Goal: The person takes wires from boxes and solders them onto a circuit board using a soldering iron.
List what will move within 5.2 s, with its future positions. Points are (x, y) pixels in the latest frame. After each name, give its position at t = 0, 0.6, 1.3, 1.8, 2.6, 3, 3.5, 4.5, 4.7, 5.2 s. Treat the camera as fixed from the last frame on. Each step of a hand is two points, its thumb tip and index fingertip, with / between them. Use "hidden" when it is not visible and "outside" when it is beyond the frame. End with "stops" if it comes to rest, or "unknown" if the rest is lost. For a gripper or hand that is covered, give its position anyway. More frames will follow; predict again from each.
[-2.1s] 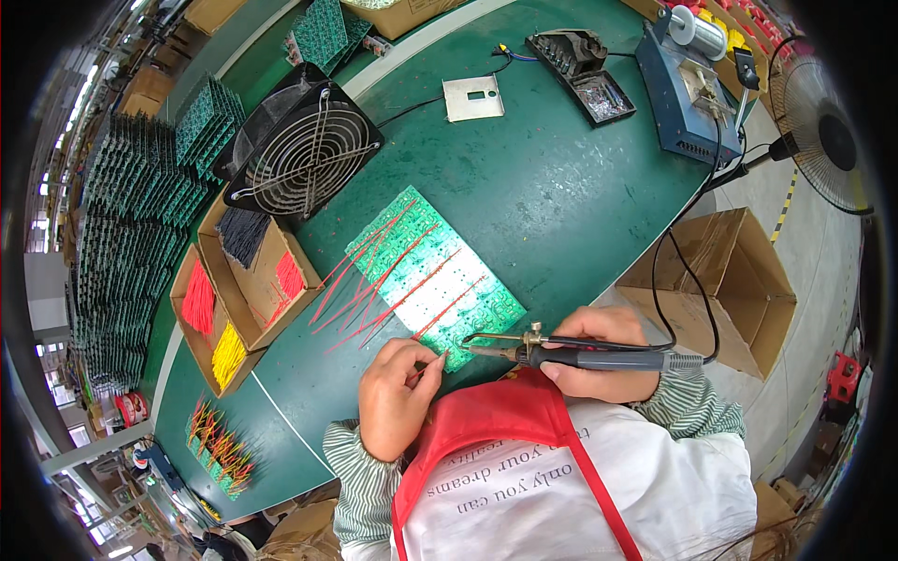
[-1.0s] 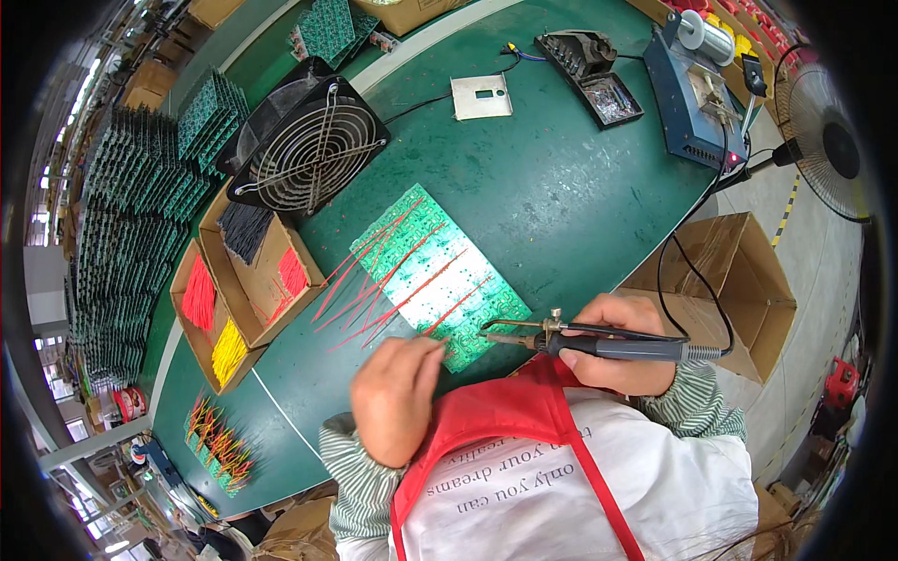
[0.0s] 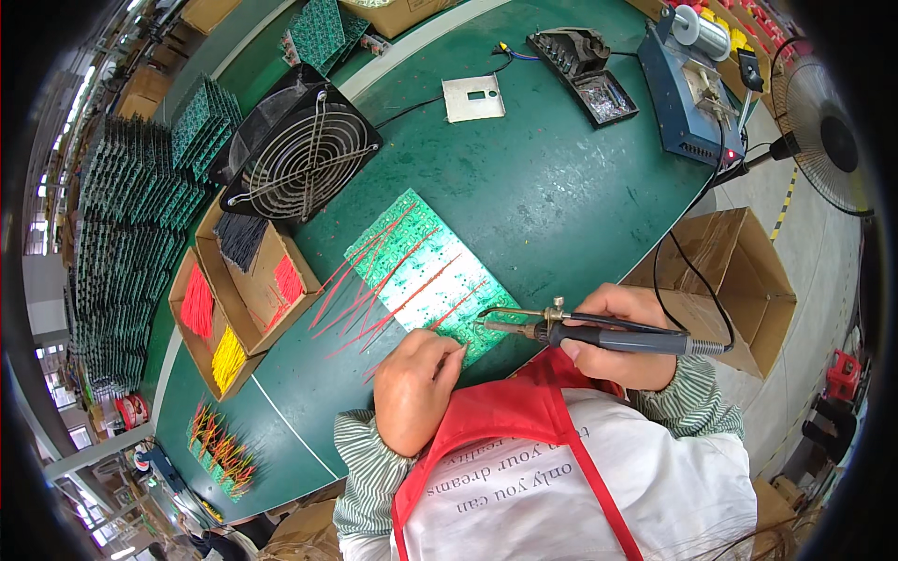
soldering iron: (612, 339) (615, 315) (604, 302) (611, 308) (616, 315) (619, 316) (615, 319) (621, 331) (626, 330) (647, 323)
thin red wires: (446, 355) (389, 394) stops
thin red wires: hidden hidden hidden hidden (179, 300) (177, 297) (291, 315) (465, 338) (465, 338) (484, 322)
left hand: (458, 355)/(452, 351) (215, 326)/(209, 320) (196, 288)/(193, 285) (186, 287)/(183, 285) (170, 290)/(172, 286) (172, 293)/(170, 293) (282, 327)/(278, 326) (474, 338)/(466, 338) (474, 337)/(466, 337) (484, 323)/(475, 322)
right hand: (568, 348)/(579, 331) (569, 322)/(580, 305) (564, 311)/(576, 293) (570, 315)/(581, 299) (576, 320)/(587, 304) (579, 324)/(590, 305) (574, 327)/(584, 307) (580, 341)/(589, 326) (583, 338)/(594, 323) (608, 328)/(617, 312)

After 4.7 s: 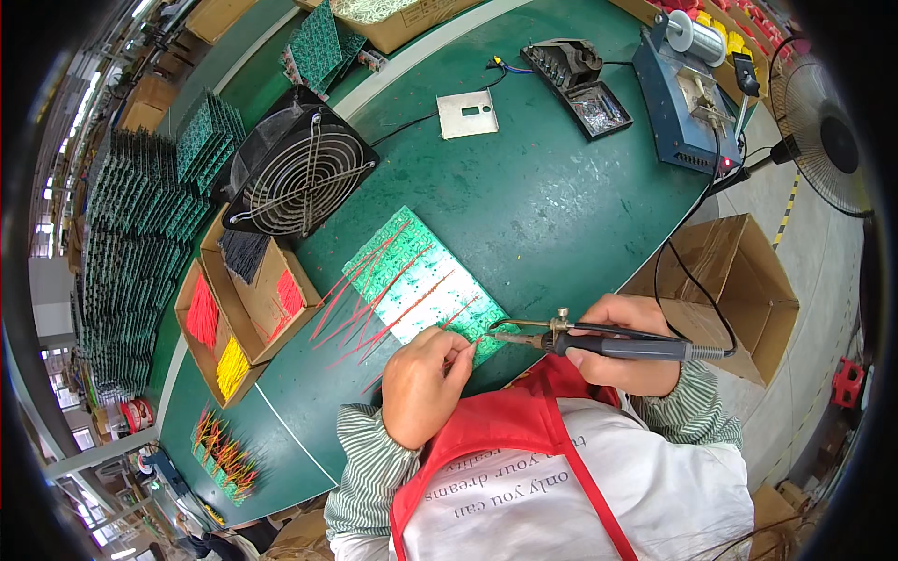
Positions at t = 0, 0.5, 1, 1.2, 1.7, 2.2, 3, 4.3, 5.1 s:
soldering iron: (617, 346) (640, 339) (632, 334) (631, 332) (631, 322) (614, 303) (597, 296) (603, 292) (580, 285)
thin red wires: (460, 352) (478, 337) (478, 332) (480, 332) (472, 336) (442, 390) stops
bunch of yellow wires: hidden hidden hidden hidden hidden hidden (234, 348) (216, 326) (288, 345)
left hand: (468, 351)/(460, 351) (478, 338)/(468, 337) (484, 331)/(476, 332) (485, 331)/(477, 331) (476, 339)/(470, 337) (243, 377)/(238, 368) (232, 354)/(225, 349) (215, 331)/(213, 333) (292, 354)/(290, 348)
right hand: (574, 354)/(585, 339) (599, 344)/(610, 327) (590, 337)/(600, 323) (588, 337)/(599, 323) (587, 327)/(594, 307) (572, 307)/(583, 291) (554, 300)/(565, 282) (559, 292)/(570, 278) (531, 291)/(541, 271)

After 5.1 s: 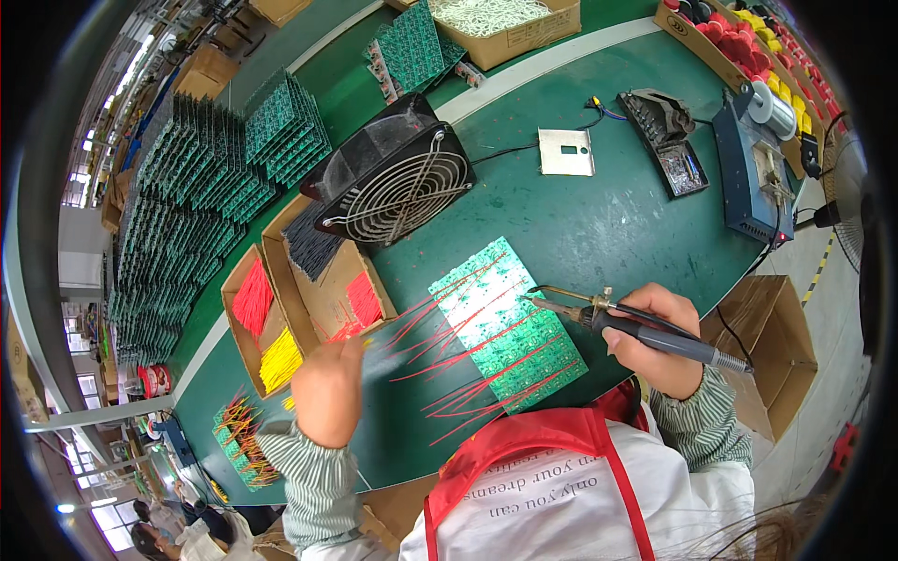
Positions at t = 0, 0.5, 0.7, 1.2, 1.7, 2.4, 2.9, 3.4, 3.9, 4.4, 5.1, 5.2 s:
soldering iron: (651, 337) (636, 326) (631, 324) (621, 333) (595, 324) (609, 322) (623, 314) (625, 310) (641, 308) (640, 305) (661, 301) (659, 300)
bunch of yellow wires: (351, 351) (430, 295) (433, 306) (434, 320) (435, 318) (426, 321) (459, 309) (458, 309) (478, 297) (479, 294) (497, 285) (500, 284)
left hand: (353, 361)/(353, 354) (441, 296)/(435, 290) (449, 309)/(441, 302) (451, 320)/(443, 315) (457, 318)/(446, 316) (434, 316)/(426, 310) (476, 309)/(468, 304) (472, 310)/(467, 304) (492, 298)/(485, 289) (494, 297)/(485, 289) (503, 288)/(495, 279) (512, 285)/(503, 276)
right hand: (609, 336)/(620, 319) (594, 330)/(599, 308) (590, 329)/(597, 307) (577, 337)/(586, 321) (550, 331)/(561, 315) (563, 329)/(574, 313) (574, 318)/(584, 303) (582, 315)/(591, 299) (597, 309)/(606, 294) (597, 307)/(605, 293) (619, 302)/(627, 289) (618, 302)/(626, 287)

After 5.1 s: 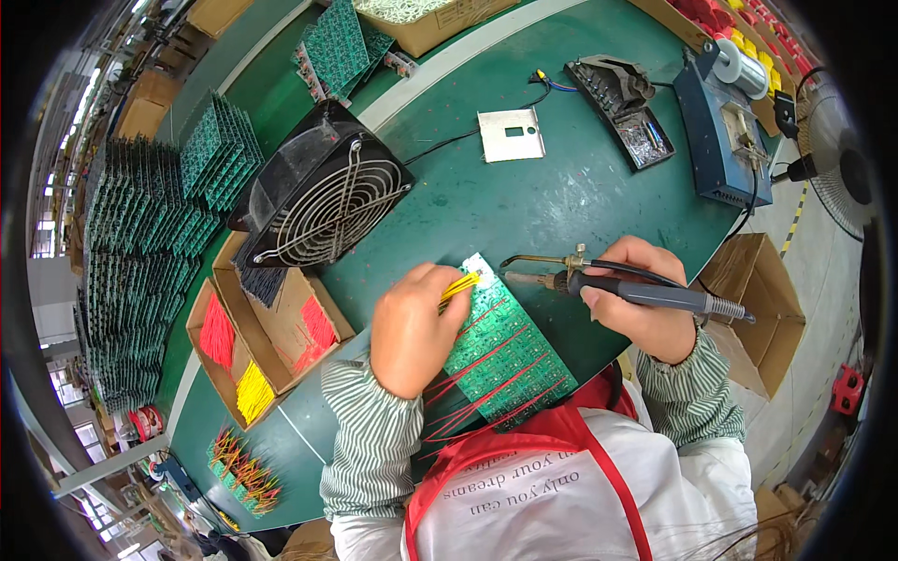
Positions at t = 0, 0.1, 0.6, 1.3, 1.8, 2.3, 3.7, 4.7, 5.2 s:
soldering iron: (634, 293) (632, 292) (628, 290) (611, 353) (583, 355) (598, 353) (628, 337) (627, 332) (634, 331)
bunch of yellow wires: (455, 289) (458, 287) (459, 285) (428, 363) (422, 356) (383, 348) (449, 342) (457, 330) (457, 333)
left hand: (462, 292)/(452, 283) (471, 286)/(461, 278) (474, 282)/(462, 277) (432, 364)/(422, 356) (439, 357)/(429, 353) (384, 352)/(376, 345) (449, 347)/(439, 335) (473, 331)/(461, 325) (463, 333)/(455, 327)
right hand: (588, 298)/(596, 282) (586, 298)/(595, 280) (584, 295)/(593, 277) (564, 360)/(575, 344) (538, 365)/(548, 349) (553, 361)/(564, 345) (587, 345)/(595, 326) (584, 339)/(592, 322) (591, 336)/(599, 319)

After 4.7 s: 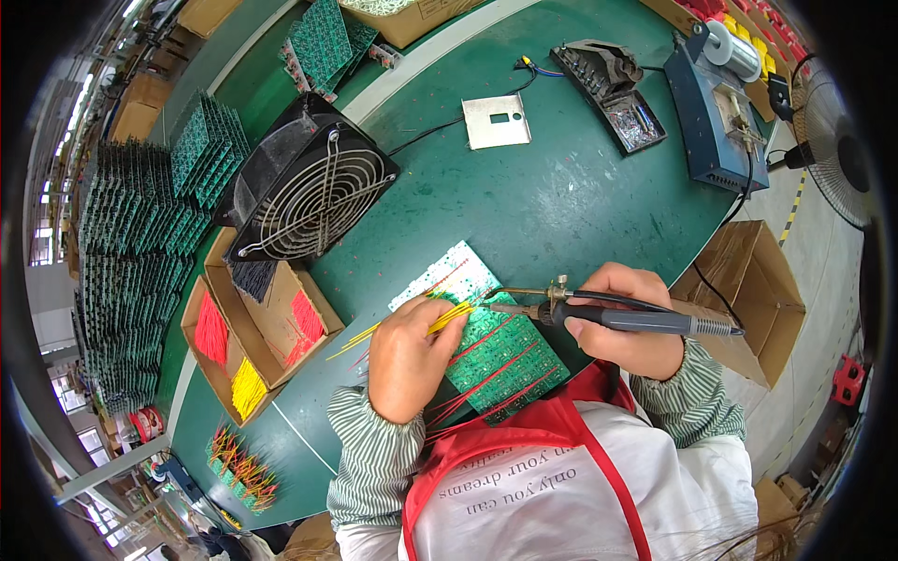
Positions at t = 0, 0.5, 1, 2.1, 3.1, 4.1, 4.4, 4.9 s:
soldering iron: (617, 318) (625, 318) (642, 311) (645, 312) (651, 317) (589, 368) (597, 367) (617, 363)
bunch of yellow wires: (443, 321) (443, 324) (464, 309) (431, 321) (460, 300) (430, 372) (432, 373) (444, 364)
left hand: (459, 321)/(447, 316) (449, 324)/(440, 318) (469, 312)/(462, 305) (433, 329)/(420, 317) (472, 304)/(462, 299) (447, 371)/(435, 367) (447, 373)/(436, 369) (445, 367)/(435, 359)
right hand: (572, 326)/(580, 309) (579, 323)/(587, 306) (598, 317)/(608, 299) (601, 319)/(608, 300) (606, 320)/(616, 302) (544, 381)/(556, 361) (551, 380)/(562, 360) (574, 373)/(586, 356)

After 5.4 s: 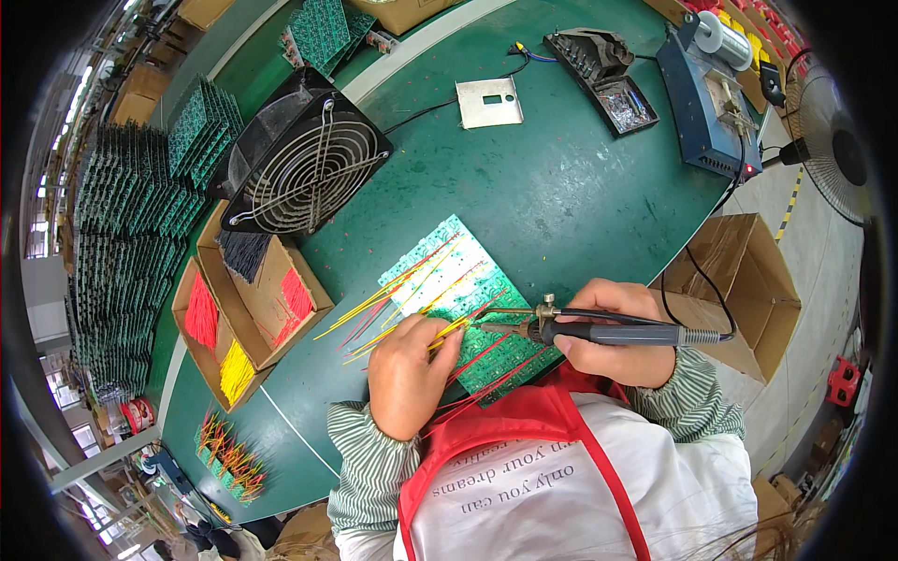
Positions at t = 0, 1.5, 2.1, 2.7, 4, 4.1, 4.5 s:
soldering iron: (606, 334) (638, 321) (653, 314) (649, 313) (634, 331) (634, 330) (618, 334)
bunch of yellow wires: (443, 335) (434, 308) (476, 311) (477, 309) hidden hidden hidden
left hand: (455, 336)/(444, 333) (431, 318)/(422, 313) (486, 309)/(476, 307) (489, 309)/(477, 306) (325, 388)/(314, 378) unknown
right hand: (562, 345)/(574, 329) (598, 328)/(606, 310) (612, 320)/(620, 302) (608, 320)/(615, 302) (597, 345)/(596, 327) (596, 346)/(594, 327) (584, 364)/(583, 335)

